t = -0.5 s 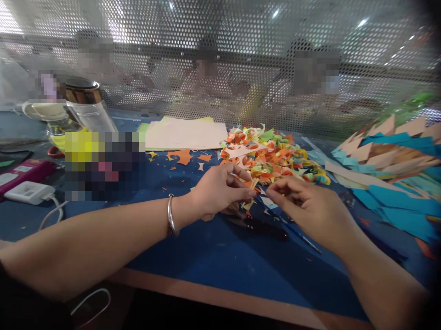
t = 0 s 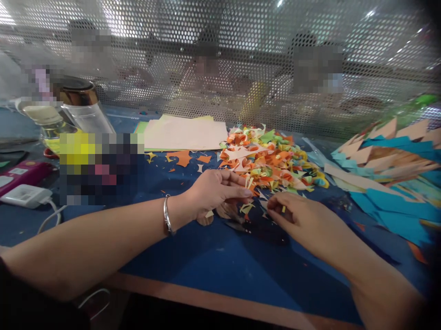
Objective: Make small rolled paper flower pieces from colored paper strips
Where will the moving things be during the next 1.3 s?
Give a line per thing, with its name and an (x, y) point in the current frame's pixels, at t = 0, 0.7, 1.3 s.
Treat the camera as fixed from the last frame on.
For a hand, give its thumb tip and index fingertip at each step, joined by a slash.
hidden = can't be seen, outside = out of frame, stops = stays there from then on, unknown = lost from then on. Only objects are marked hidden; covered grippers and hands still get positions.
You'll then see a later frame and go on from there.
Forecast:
small pale yellow paper strip: (248, 182) (241, 168) hidden
left hand: (261, 194)/(244, 187) (251, 178)/(241, 177) (252, 187)/(242, 186)
right hand: (271, 211)/(270, 213) (286, 211)/(286, 212) (269, 196)/(271, 199)

